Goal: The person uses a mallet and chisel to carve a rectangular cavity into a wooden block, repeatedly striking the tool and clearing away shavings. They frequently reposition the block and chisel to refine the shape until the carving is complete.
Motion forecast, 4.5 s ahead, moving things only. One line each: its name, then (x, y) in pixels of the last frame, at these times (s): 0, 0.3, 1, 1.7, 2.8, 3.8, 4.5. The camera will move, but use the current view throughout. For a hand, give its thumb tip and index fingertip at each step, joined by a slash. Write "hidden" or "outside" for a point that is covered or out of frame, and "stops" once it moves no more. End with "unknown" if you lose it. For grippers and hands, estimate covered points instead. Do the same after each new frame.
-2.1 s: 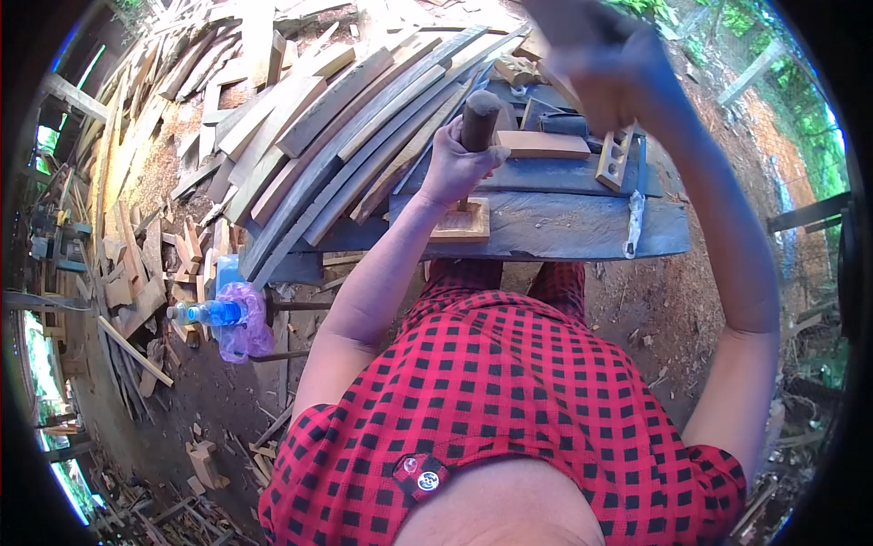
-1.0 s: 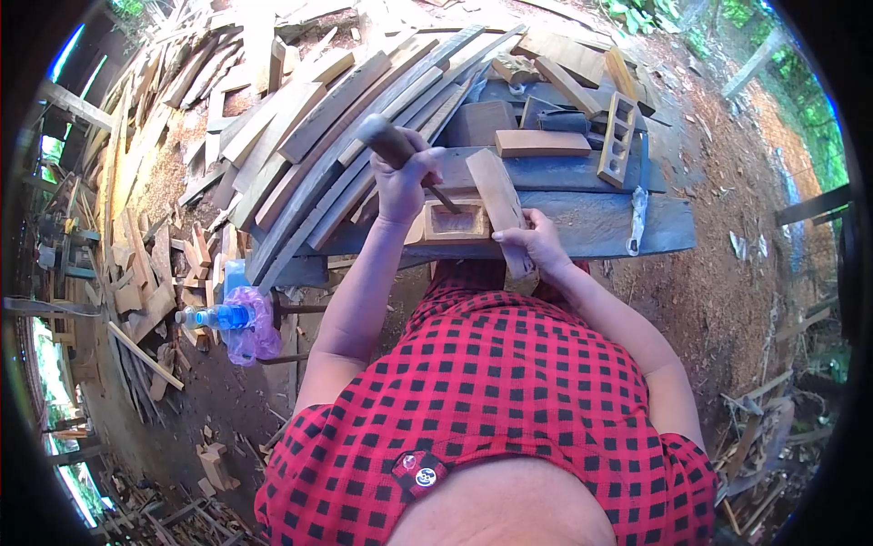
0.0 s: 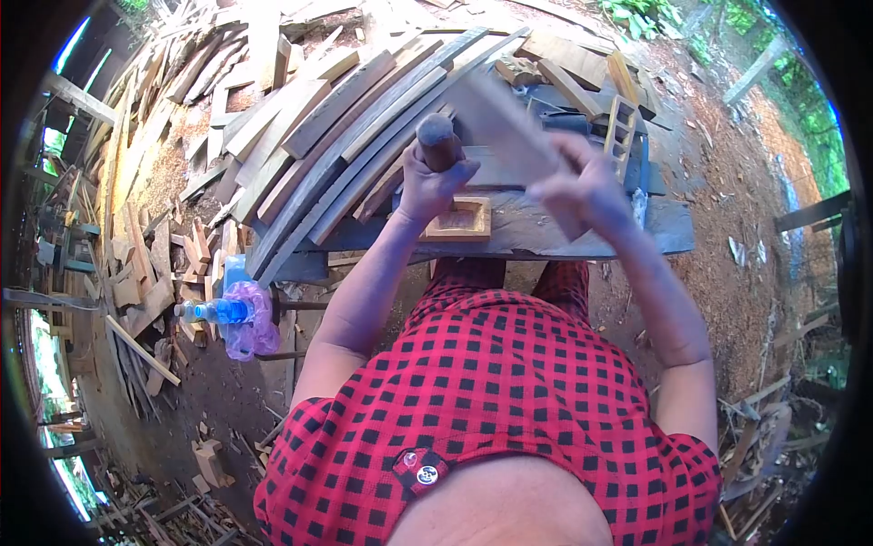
chisel with dark wooden handle: (441, 152) (440, 155) (443, 135) (411, 168) (438, 150) (471, 208) (517, 197)
dark wood slab mallet: (516, 143) (455, 118) (557, 30) (499, 67) outside hidden (535, 181)
left hand: (473, 163)/(460, 163) (479, 156)/(465, 159) (474, 144)/(462, 147) (450, 165)/(433, 169) (464, 151)/(453, 145) (489, 217)/(473, 196) (430, 280)/(431, 277)
right hand: (534, 192)/(535, 139) (508, 169)/(494, 87) (535, 15)/outside (521, 108)/(521, 56) (508, 62)/outside (488, 255)/(452, 156) (560, 189)/(562, 176)

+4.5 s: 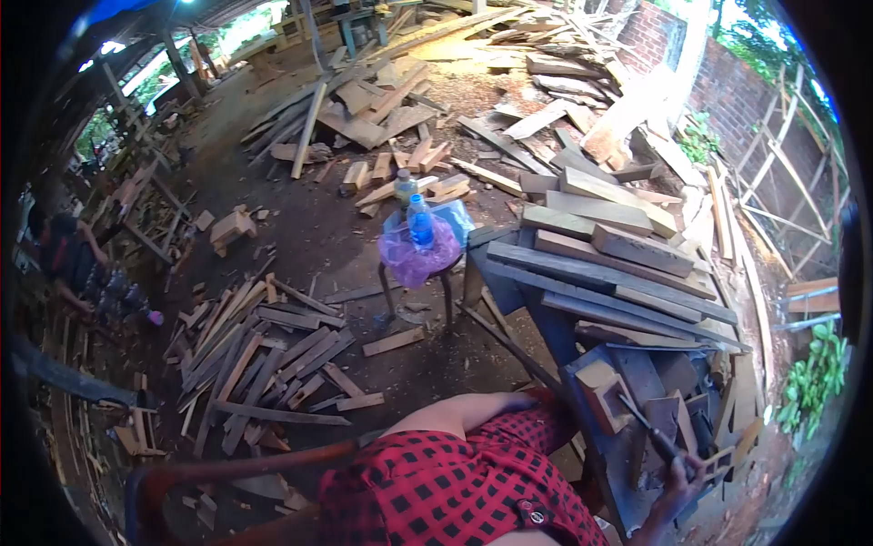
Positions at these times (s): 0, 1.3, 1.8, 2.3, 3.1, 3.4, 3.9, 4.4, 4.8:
chisel with dark wooden handle: (657, 438) (633, 458) (634, 452) (629, 455) (633, 468) (632, 464) (629, 461) (641, 463) (646, 460)
left hand: (535, 402)/(535, 401) (544, 401)/(543, 401) (516, 408)/(514, 405) (598, 400)/(633, 361) (595, 424)/(616, 387) (594, 422)/(618, 385) (594, 423)/(617, 385) (595, 432)/(612, 392) (599, 437)/(612, 391)
right hand: (677, 461)/(683, 456) (629, 482)/(641, 481) (630, 481)/(642, 480) (636, 482)/(629, 483) (630, 504)/(633, 495) (622, 501)/(639, 489) (615, 505)/(637, 485) (651, 493)/(649, 483) (653, 489)/(660, 475)

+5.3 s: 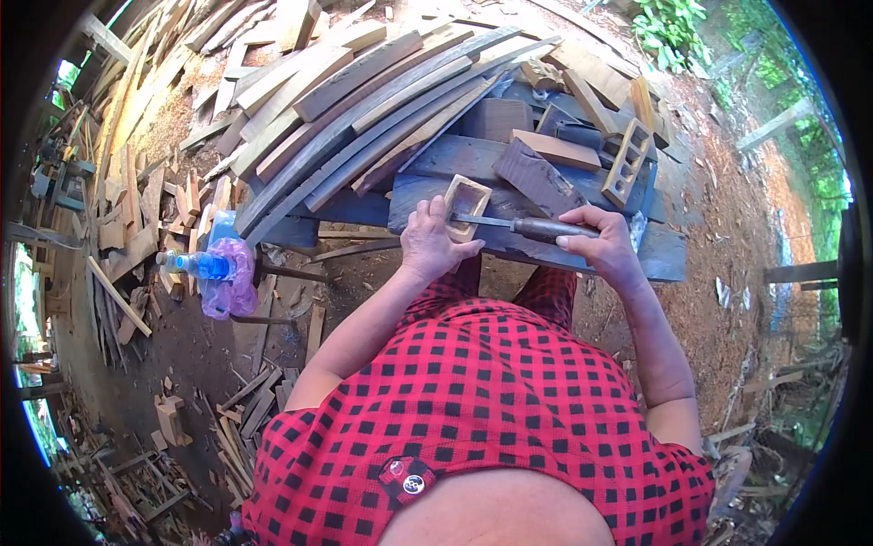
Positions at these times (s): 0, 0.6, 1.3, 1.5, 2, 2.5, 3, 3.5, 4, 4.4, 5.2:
chisel with dark wooden handle: (528, 227) (528, 197) (543, 177) (540, 185) (533, 189) (535, 193) (534, 195) (531, 194) (520, 193) (492, 172) (545, 209)
dark wood slab mallet: (542, 183) (542, 183) (542, 183) (542, 183) (560, 207) (677, 170) (627, 195) (625, 189) (667, 179) (612, 190) (543, 192)
small wooden block with rectangular cavity: (464, 212) (456, 203) (447, 205) stops
left hand: (478, 247)/(439, 200) (484, 240)/(435, 207) (547, 217)/(541, 173) (545, 201)/(536, 186) (551, 209)/(541, 193) (548, 217)/(538, 202) (548, 214)/(544, 199) (543, 217)/(543, 190) (527, 213)/(523, 199) (515, 190)/(505, 176) (548, 220)/(551, 199)
right hand: (563, 242)/(561, 223) (560, 197)/(561, 187) (550, 199)/(563, 164) (582, 160)/(576, 142) (548, 223)/(575, 176) (673, 230)/(675, 177) (647, 243)/(668, 186) (632, 251)/(645, 196) (660, 248)/(666, 187) (605, 238)/(609, 186) (538, 246)/(560, 208)

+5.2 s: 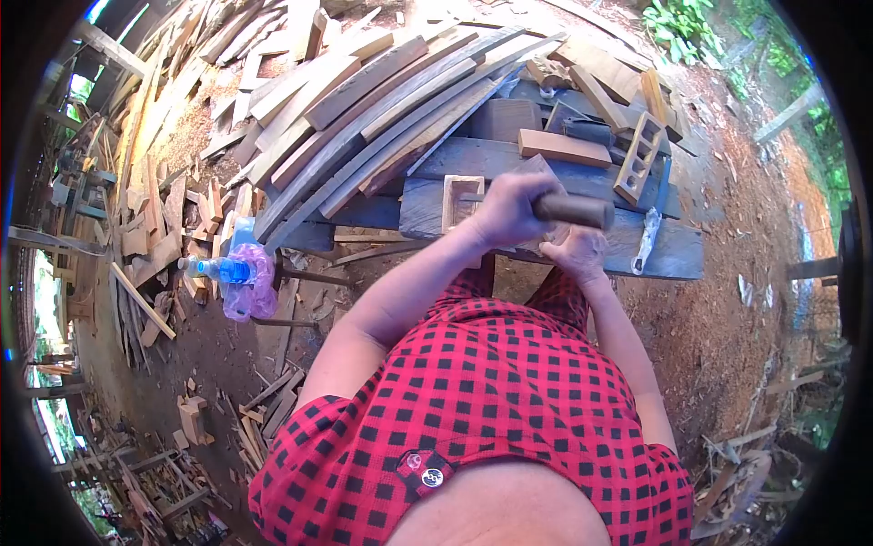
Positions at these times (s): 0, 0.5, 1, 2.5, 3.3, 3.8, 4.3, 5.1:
chisel with dark wooden handle: (548, 207) (541, 210) (538, 183) (529, 195) (523, 196) (511, 211) (467, 189) (463, 231)
dark wood slab mallet: (552, 191) (546, 187) (658, 209) (633, 208) (597, 225) (579, 211) stops
small wooden block with rectangular cavity: (462, 206) (462, 206) (462, 206) (462, 206) (462, 206) (462, 206) (443, 225) (446, 196)
left hand: (552, 219)/(554, 197) (544, 221)/(544, 201) (542, 193)/(535, 182) (531, 205)/(523, 194) (524, 209)/(517, 194) (518, 226)/(512, 205) (474, 201)/(472, 191) (474, 197)/(477, 196)
right hand: (549, 246)/(570, 206) (548, 245)/(567, 209) (630, 242)/(648, 198) (623, 255)/(636, 212) (577, 264)/(596, 219) (569, 254)/(602, 222) stops

